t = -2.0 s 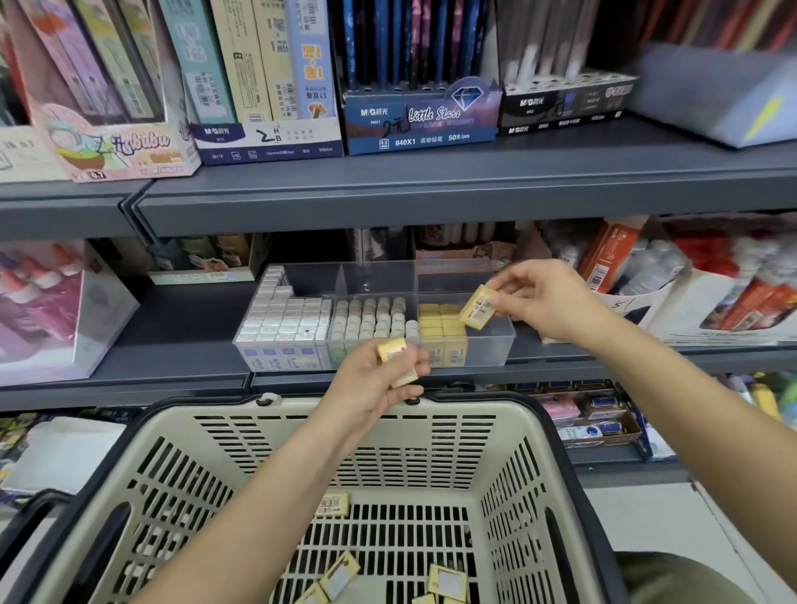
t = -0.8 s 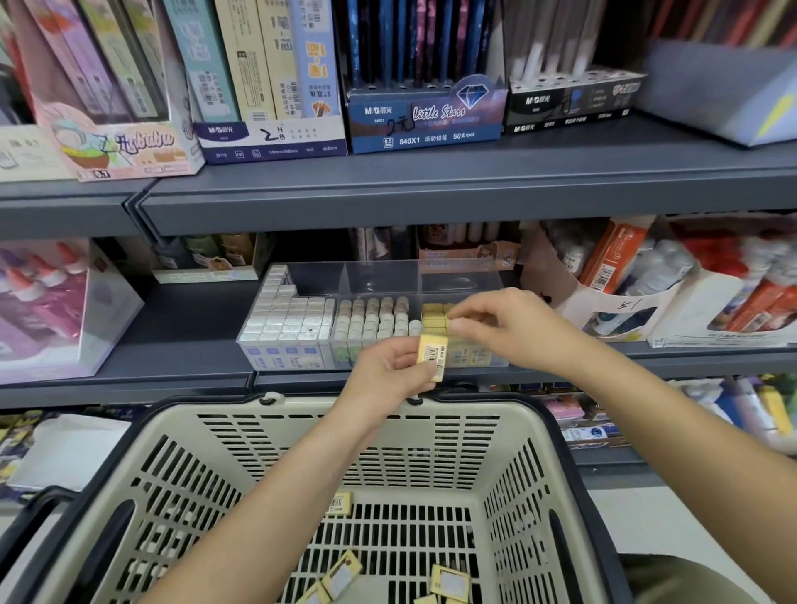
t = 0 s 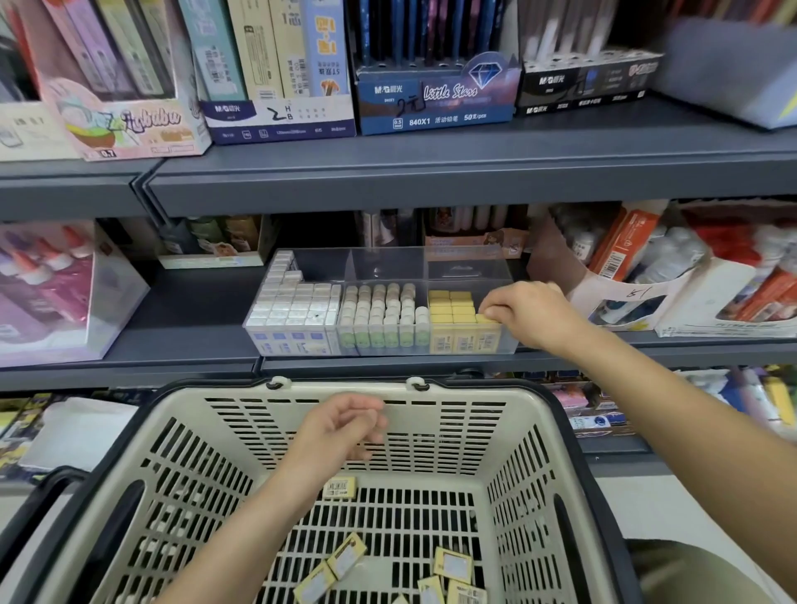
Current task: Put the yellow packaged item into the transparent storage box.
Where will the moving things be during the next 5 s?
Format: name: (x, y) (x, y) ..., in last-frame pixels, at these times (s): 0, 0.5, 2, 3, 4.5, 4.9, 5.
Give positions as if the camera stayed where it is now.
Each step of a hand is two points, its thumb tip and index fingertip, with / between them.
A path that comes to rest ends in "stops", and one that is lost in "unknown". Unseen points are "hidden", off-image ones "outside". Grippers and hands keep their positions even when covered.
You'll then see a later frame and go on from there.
yellow packaged eraser: (339, 487) (339, 487) (313, 531) (307, 501) (309, 480) (368, 422) (380, 380)
yellow packaged eraser: (346, 554) (346, 554) (321, 530) (312, 510) (309, 495) (379, 437) (394, 395)
yellow packaged eraser: (315, 583) (315, 583) (315, 583) (339, 509) (339, 482) (402, 436) (419, 393)
yellow packaged eraser: hidden outside outside outside (364, 497) (434, 434) (460, 372)
left hand: (374, 416)/(384, 407) (319, 463)/(325, 457) (341, 521)/(341, 520) (333, 512)/(345, 493) (344, 484)/(343, 456) (407, 427)/(402, 397) (420, 395)/(415, 364)
right hand: (487, 303)/(478, 309) (393, 404)/(386, 403) (337, 510)/(342, 505) (336, 492)/(343, 493) (379, 489)/(374, 477) (445, 418)/(430, 396) (470, 367)/(460, 351)

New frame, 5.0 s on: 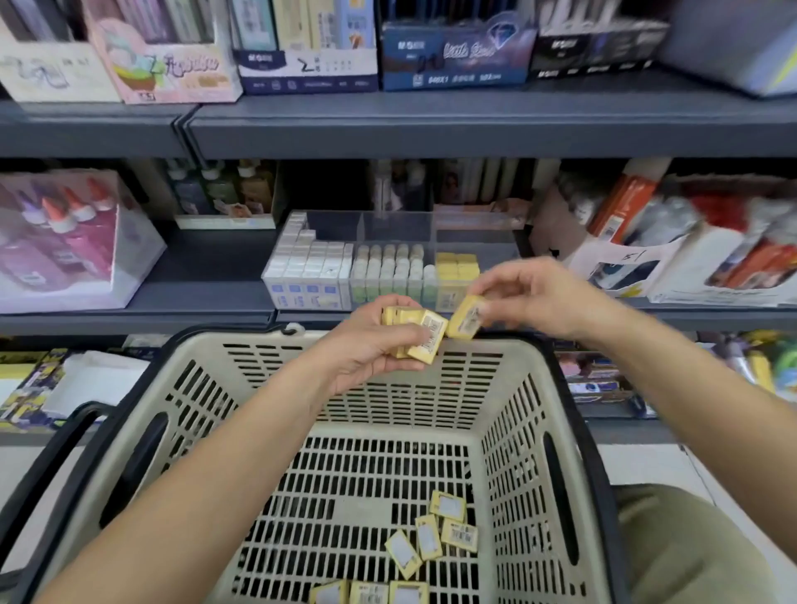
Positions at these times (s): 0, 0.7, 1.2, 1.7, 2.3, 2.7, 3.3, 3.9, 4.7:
yellow packaged eraser: (392, 324) (408, 292) (415, 284) (415, 289) (412, 288) (415, 283) (426, 290) (436, 285) (447, 252)
yellow packaged eraser: (407, 331) (425, 299) (432, 293) (431, 297) (440, 290) (488, 236) (487, 256) hidden hidden
yellow packaged eraser: (427, 336) (445, 299) (457, 291) (497, 243) hidden hidden hidden hidden hidden
yellow packaged eraser: (466, 318) (490, 271) hidden hidden hidden hidden hidden hidden hidden
left hand: (428, 338)/(424, 311) (446, 303)/(439, 283) (458, 293)/(447, 276) (440, 287)/(440, 277) (443, 279)/(441, 274) (427, 270)/(432, 264) (429, 289)/(433, 273) (434, 284)/(435, 270) (400, 335)/(393, 336)
right hand: (475, 313)/(467, 299) (487, 264)/(481, 267) (457, 280)/(450, 279) (504, 239)/(496, 236) (462, 252)/(456, 258) (502, 232)/(501, 224) (495, 245)/(493, 244) (453, 253)/(450, 258) (455, 234)/(449, 247)

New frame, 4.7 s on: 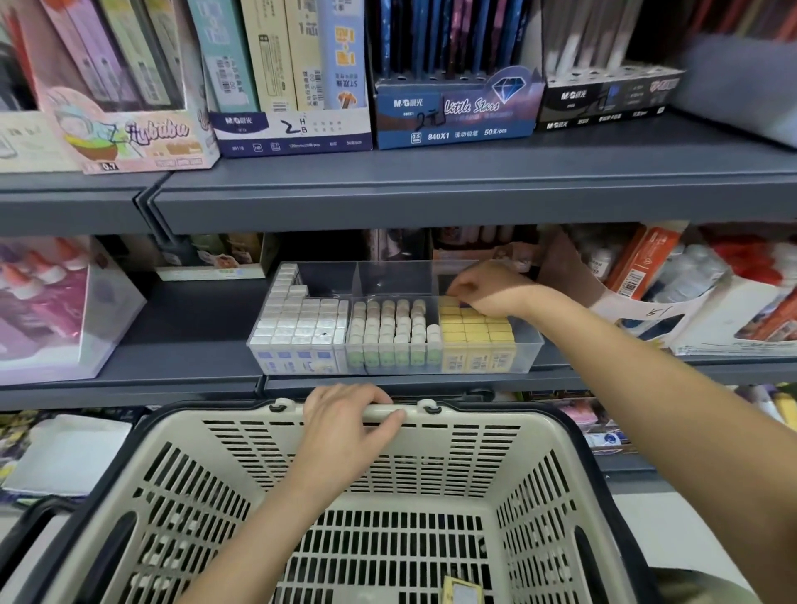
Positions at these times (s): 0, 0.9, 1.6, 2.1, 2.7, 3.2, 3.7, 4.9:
yellow packaged eraser: hidden outside outside (313, 585) (313, 581) (324, 566) (307, 561) (305, 548)
yellow packaged eraser: hidden outside outside outside (333, 583) outside (307, 596) (306, 582)
yellow packaged eraser: outside outside outside outside outside (403, 601) (358, 568) (334, 575)
left hand: (403, 408)/(395, 408) outside outside (344, 582)/(341, 583) (346, 538)/(365, 574) (356, 595)/(353, 580) (346, 570)/(349, 572) (336, 576)/(339, 551)
right hand: (458, 285)/(451, 297) outside outside outside (342, 565)/(341, 552) outside (354, 583)/(360, 565) (374, 594)/(377, 578)

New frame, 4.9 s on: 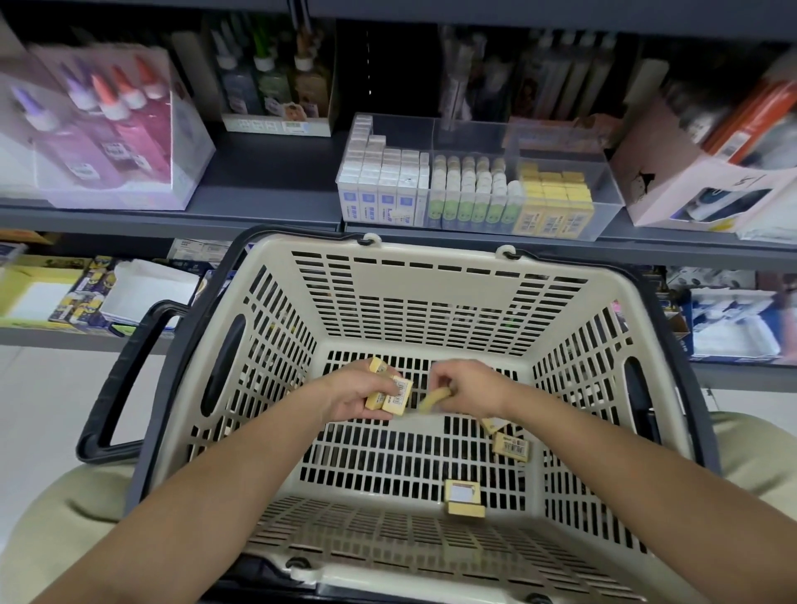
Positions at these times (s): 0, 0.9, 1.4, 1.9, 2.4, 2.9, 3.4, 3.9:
yellow packaged eraser: (376, 370) (435, 235) (460, 187) (471, 186) (468, 188) (478, 191) (481, 193) (488, 187)
yellow packaged eraser: (377, 394) (452, 241) (476, 189) (487, 190) (487, 206) (505, 198) (509, 192) (554, 111)
yellow packaged eraser: (435, 399) (537, 253) (568, 114) (571, 116) hidden hidden hidden hidden
yellow packaged eraser: (397, 395) (478, 250) (505, 192) (518, 191) (553, 125) (526, 154) hidden hidden
left hand: (401, 393)/(401, 379) (475, 248)/(470, 225) (491, 202)/(488, 180) (506, 203)/(503, 181) (496, 189)/(487, 176) (501, 189)/(510, 180) (505, 198)/(504, 182) (515, 196)/(514, 198)
right hand: (432, 409)/(436, 397) (499, 269)/(502, 258) (548, 128)/(538, 126) (525, 134)/(519, 148) (553, 112)/(547, 103) (529, 145)/(516, 151) (507, 164)/(498, 176) (561, 102)/(555, 96)

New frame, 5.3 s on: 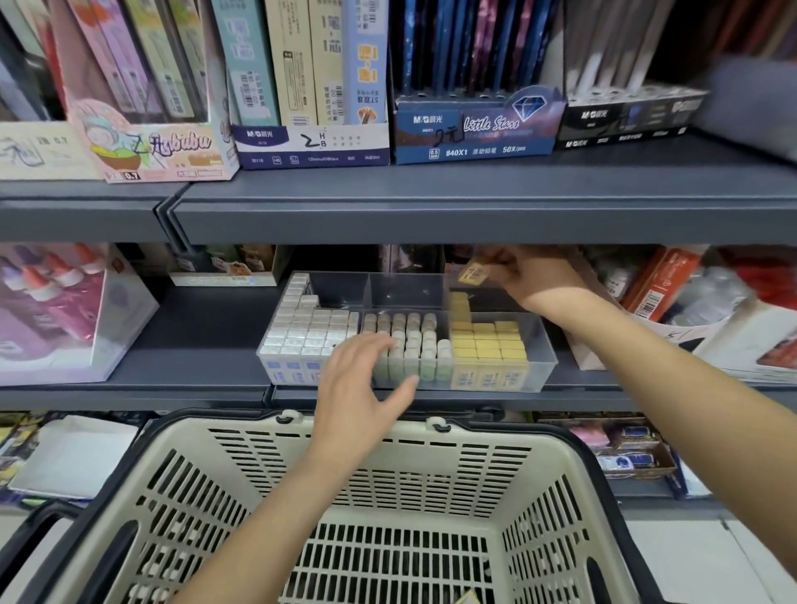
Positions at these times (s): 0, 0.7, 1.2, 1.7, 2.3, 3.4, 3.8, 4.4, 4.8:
yellow packaged eraser: (474, 273) (459, 297) hidden hidden hidden hidden hidden hidden hidden
yellow packaged eraser: (467, 598) (467, 598) (467, 598) hidden hidden outside outside outside (319, 582)
yellow packaged eraser: hidden hidden outside outside outside outside outside outside (336, 541)
yellow packaged eraser: hidden hidden outside outside outside outside outside outside (371, 542)
yellow packaged eraser: hidden hidden outside outside outside outside outside outside (375, 582)
left hand: (416, 376)/(405, 349) (413, 380)/(409, 366) (449, 565)/(453, 524) outside outside/(395, 591) outside outside/(358, 589) outside/(349, 594) (350, 530)/(361, 547)
right hand: (484, 264)/(481, 257) (465, 288)/(460, 292) (480, 522)/(467, 480) (483, 601)/(479, 537) outside/(466, 569) outside outside outside (381, 579)/(372, 570)

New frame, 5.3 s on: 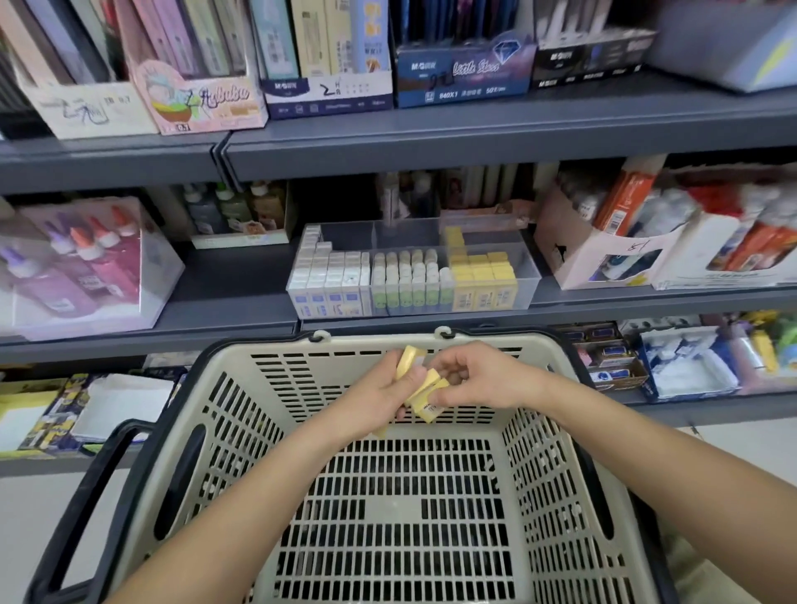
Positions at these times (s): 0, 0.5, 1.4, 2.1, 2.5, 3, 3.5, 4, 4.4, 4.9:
yellow packaged eraser: (380, 430) (409, 405) hidden (414, 332) (426, 320) (422, 315) (418, 311) (414, 307) (420, 313) (427, 304)
yellow packaged eraser: (408, 362) (426, 344) (415, 287) (410, 275) (418, 268) (417, 265) (419, 275) (432, 280) (480, 220) (472, 238)
yellow packaged eraser: (425, 384) (438, 359) (426, 291) (427, 288) (446, 275) (474, 233) (474, 249) hidden hidden hidden
yellow packaged eraser: (431, 402) (459, 358) (484, 218) hidden hidden hidden hidden hidden hidden hidden
left hand: (425, 364)/(425, 368) (442, 342)/(447, 346) (431, 286)/(436, 291) (420, 273)/(433, 276) (434, 273)/(445, 274) (425, 265)/(434, 283) (419, 283)/(431, 294) (444, 296)/(438, 277) (421, 318)/(432, 290) (426, 309)/(425, 283)
right hand: (428, 403)/(419, 386) (461, 360)/(456, 345) (491, 210)/(486, 208) (458, 246)/(450, 247) (456, 270)/(447, 257) (483, 228)/(479, 218) (483, 233)/(467, 243) (432, 258)/(437, 276) (493, 208)/(481, 204) (479, 228)/(468, 235)

